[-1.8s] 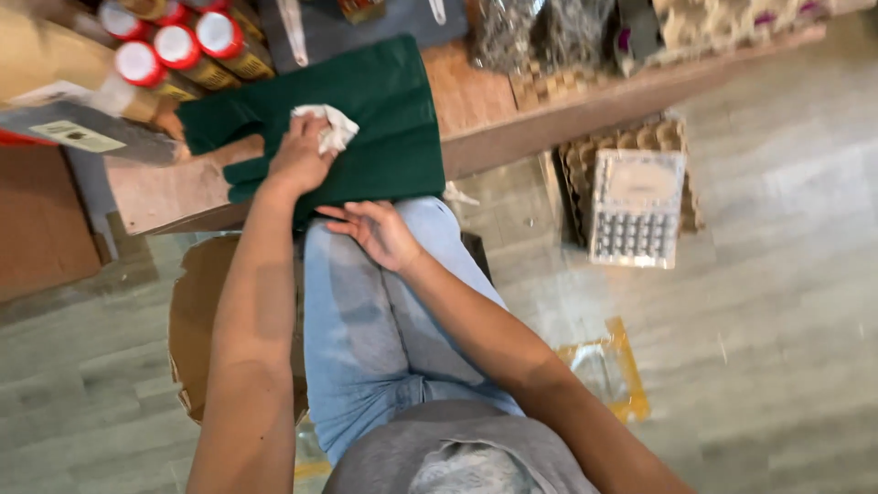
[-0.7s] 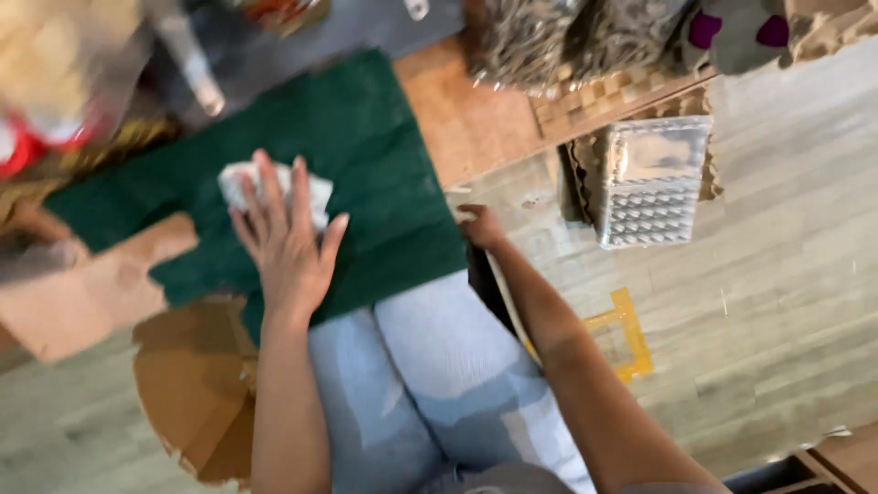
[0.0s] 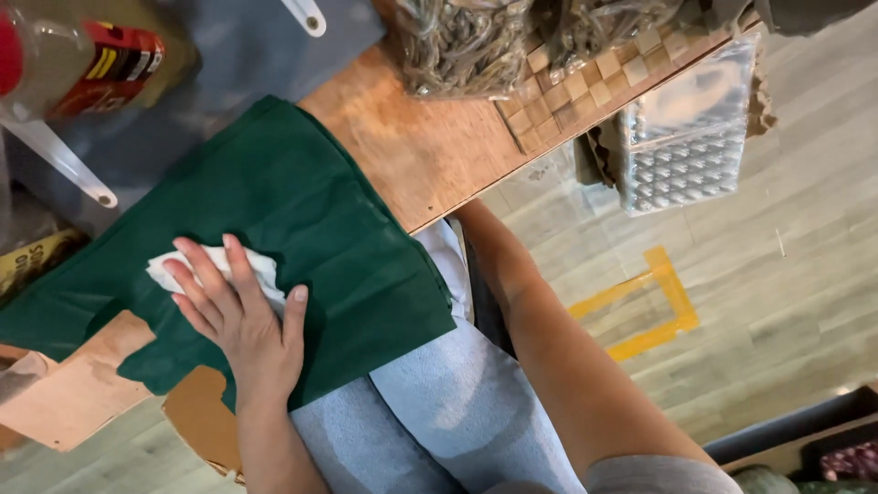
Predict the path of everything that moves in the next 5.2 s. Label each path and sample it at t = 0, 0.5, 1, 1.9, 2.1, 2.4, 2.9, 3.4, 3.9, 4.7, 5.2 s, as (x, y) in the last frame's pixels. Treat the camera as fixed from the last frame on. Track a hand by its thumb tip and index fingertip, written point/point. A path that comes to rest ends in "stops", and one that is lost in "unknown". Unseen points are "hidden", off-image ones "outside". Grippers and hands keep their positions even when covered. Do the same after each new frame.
white wiping tissue: (217, 274) (222, 268) (209, 303) (229, 305) (232, 311) (233, 297) (260, 274) (277, 360) (250, 358) (240, 255) (331, 306)
left hand: (309, 282)/(230, 237) (302, 280)/(231, 233) (301, 308)/(228, 261) (205, 443)/(271, 370) (194, 482)/(245, 389) (230, 435)/(245, 376) (224, 453)/(245, 411) (234, 408)/(246, 391) (367, 384)/(334, 363) (360, 371)/(344, 345) (357, 382)/(345, 359)
right hand: (442, 223)/(438, 212) (445, 221)/(440, 205) (520, 293)/(522, 262) (259, 301)/(215, 302) (261, 304)/(227, 310) (247, 301)/(231, 289) (290, 273)/(267, 269) (320, 362)/(302, 358) (302, 357)/(276, 356) (279, 249)/(251, 244) (366, 292)/(345, 299)

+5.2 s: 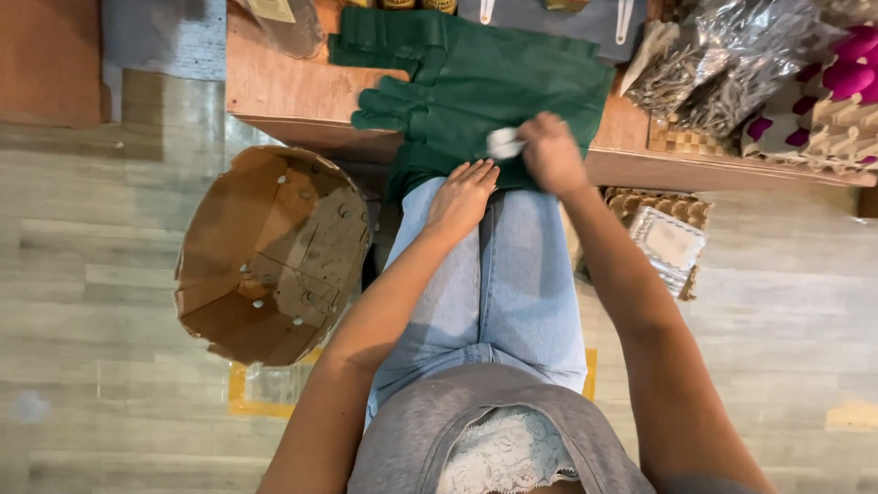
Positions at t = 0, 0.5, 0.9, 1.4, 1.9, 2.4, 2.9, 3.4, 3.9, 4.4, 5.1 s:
white wiping tissue: (505, 143) (630, 122) (589, 155) (579, 137) (574, 137) (574, 152) (562, 114) (491, 79) (648, 140) (581, 158) outside
green fabric bag: (497, 107) (497, 107) (497, 107) (495, 106) (502, 112) (497, 127) (488, 126) (488, 126) (497, 120) (512, 116) (522, 12)
left hand: (498, 184)/(498, 169) (493, 181)/(497, 170) (490, 192)/(497, 163) (483, 149)/(495, 149) (500, 137)/(518, 133) (523, 205)/(532, 167) (517, 202)/(528, 175) (511, 201)/(519, 176) (513, 178)/(516, 173) (535, 164)/(526, 158) outside
right hand: (533, 146)/(521, 141) (633, 125)/(635, 120) (589, 159)/(590, 162) (578, 144)/(589, 148) (581, 153)/(585, 148) (584, 169)/(586, 165) (578, 119)/(578, 111) (512, 85)/(502, 77) (657, 144)/(669, 113) (597, 154)/(597, 140) (644, 3)/(650, 15)

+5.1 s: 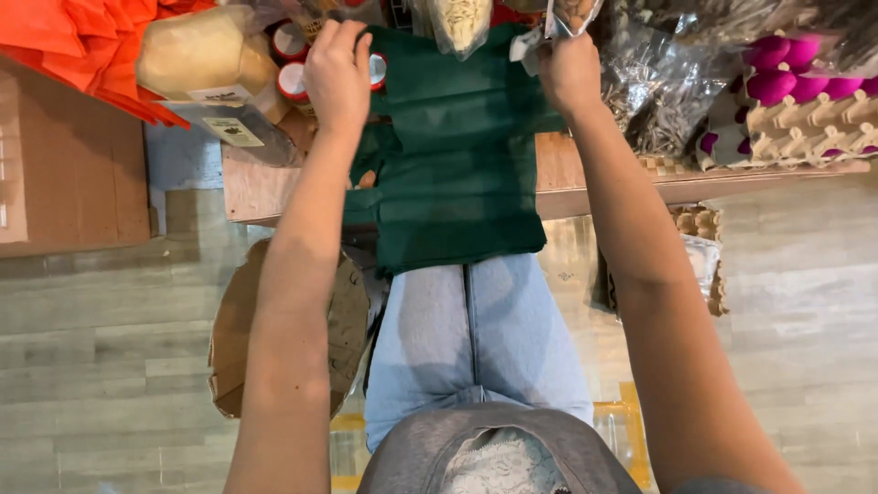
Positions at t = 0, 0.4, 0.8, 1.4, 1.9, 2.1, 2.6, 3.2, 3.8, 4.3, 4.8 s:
white wiping tissue: (528, 48) (550, 67) (412, 142) (484, 118) (499, 77) (542, 63) (508, 135) (453, 178) (412, 166) (350, 162) (481, 162)
green fabric bag: (450, 82) (455, 97) (474, 95) (474, 95) (461, 84) (467, 86) (488, 102) stops
left hand: (365, 35)/(363, 29) (372, 54)/(373, 49) (425, 162)/(418, 139) (422, 141)/(414, 105) (415, 142)/(404, 95) (420, 144)/(413, 94) (418, 158)/(430, 112) (427, 212)/(411, 180) (427, 217)/(410, 182) (426, 210)/(422, 196) (430, 216)/(413, 180)
right hand: (551, 53)/(558, 62) (557, 72)/(561, 62) (432, 140)/(426, 133) (502, 120)/(489, 106) (517, 82)/(516, 61) (558, 67)/(567, 31) (519, 124)/(520, 114) (439, 190)/(439, 185) (422, 162)/(415, 159) (349, 157)/(344, 160) (481, 165)/(472, 157)

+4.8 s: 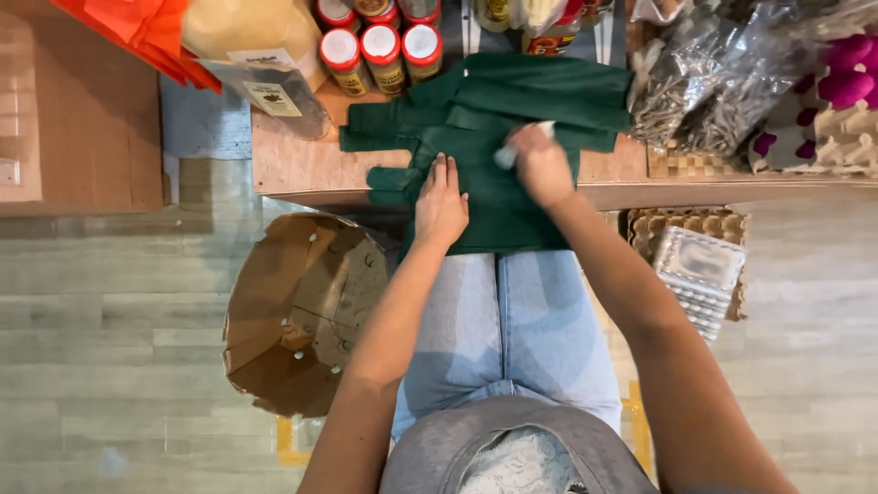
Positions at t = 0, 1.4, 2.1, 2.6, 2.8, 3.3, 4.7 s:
white wiping tissue: (521, 145) (445, 205) (435, 208) (572, 198) (652, 226) (610, 216) (557, 217)
left hand: (465, 198)/(451, 160) (413, 206)/(407, 200) (365, 208)/(393, 217) (477, 236)/(479, 222) (487, 238)/(492, 228) (483, 235)/(491, 225) (478, 216)/(481, 213)
right hand: (522, 149)/(512, 140) (438, 229)/(425, 216) (416, 226)/(405, 219) (578, 203)/(574, 186) (666, 221)/(656, 213) (605, 209)/(598, 201) (538, 238)/(540, 206)

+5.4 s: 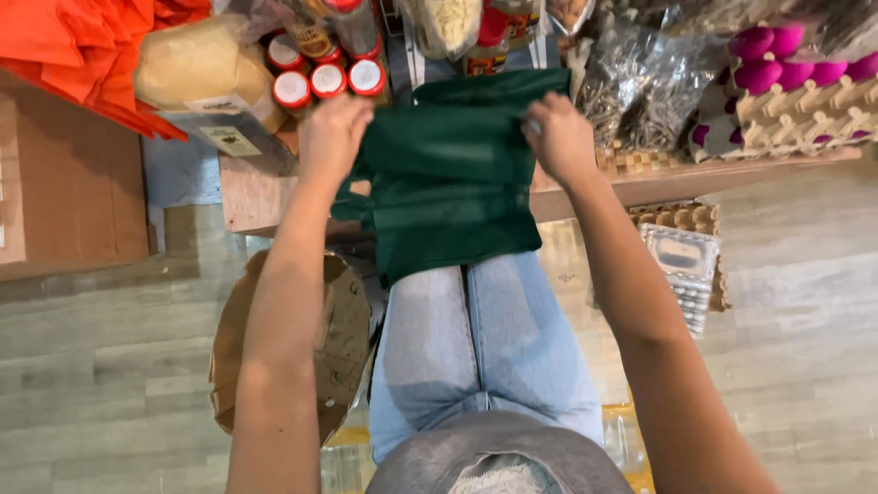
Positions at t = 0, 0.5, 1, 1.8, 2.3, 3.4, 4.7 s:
white wiping tissue: (532, 128) (482, 151) (439, 172) (396, 158) (482, 144) (392, 228) (417, 236)
green fabric bag: (447, 144) (445, 100) (463, 110) stops
left hand: (370, 114)/(370, 108) (399, 130)/(422, 103) (422, 204)/(417, 176) (426, 205)/(420, 179) (411, 201)/(416, 165) (412, 183)/(404, 159) (403, 239)/(407, 233)
right hand: (527, 129)/(532, 123) (522, 37)/(520, 48) (455, 177)/(450, 174) (418, 166)/(406, 165) (496, 160)/(485, 136) (389, 228)/(392, 231) (492, 227)/(488, 222)

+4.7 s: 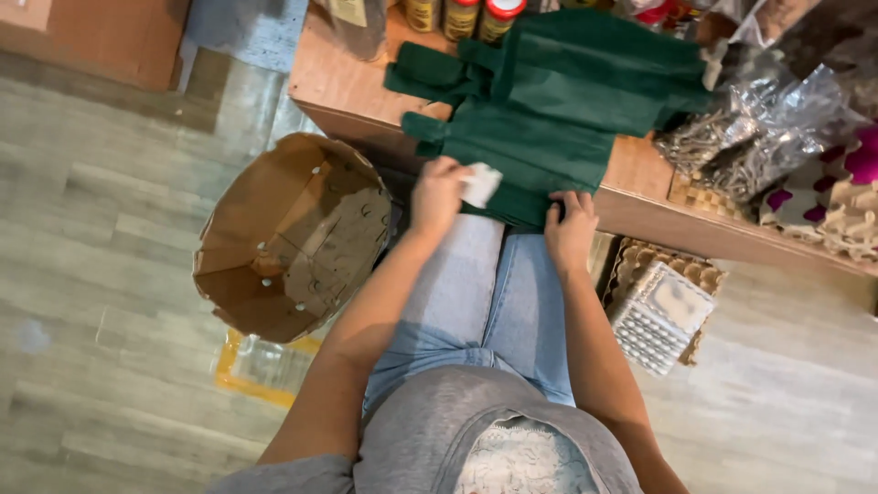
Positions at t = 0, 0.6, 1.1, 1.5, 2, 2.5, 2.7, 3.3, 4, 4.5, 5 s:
white wiping tissue: (479, 184) (412, 179) (518, 154) (631, 197) (614, 244) (586, 226) (589, 222) (646, 100) (550, 110) (552, 109) (461, 72)
green fabric bag: (524, 162) (524, 162) (524, 162) (524, 162) (534, 167) (533, 161) (534, 160) (566, 57) (599, 29) stops
left hand: (464, 182)/(471, 177) (397, 180)/(398, 171) (518, 206)/(513, 184) (509, 214)/(512, 201) (511, 198)/(511, 197) (487, 196)/(501, 184) (463, 173)/(471, 167) outside (504, 81)/(541, 58) (571, 167)/(576, 138) (500, 124)/(487, 80)
right hand: (555, 207)/(553, 199) (558, 202)/(556, 192) (535, 164)/(532, 162) (650, 210)/(652, 196) (632, 232)/(637, 221) (583, 208)/(585, 195) (587, 204)/(590, 193) (665, 60)/(669, 60) (554, 119)/(551, 120) (591, 115)/(586, 86) (589, 120)/(582, 91)

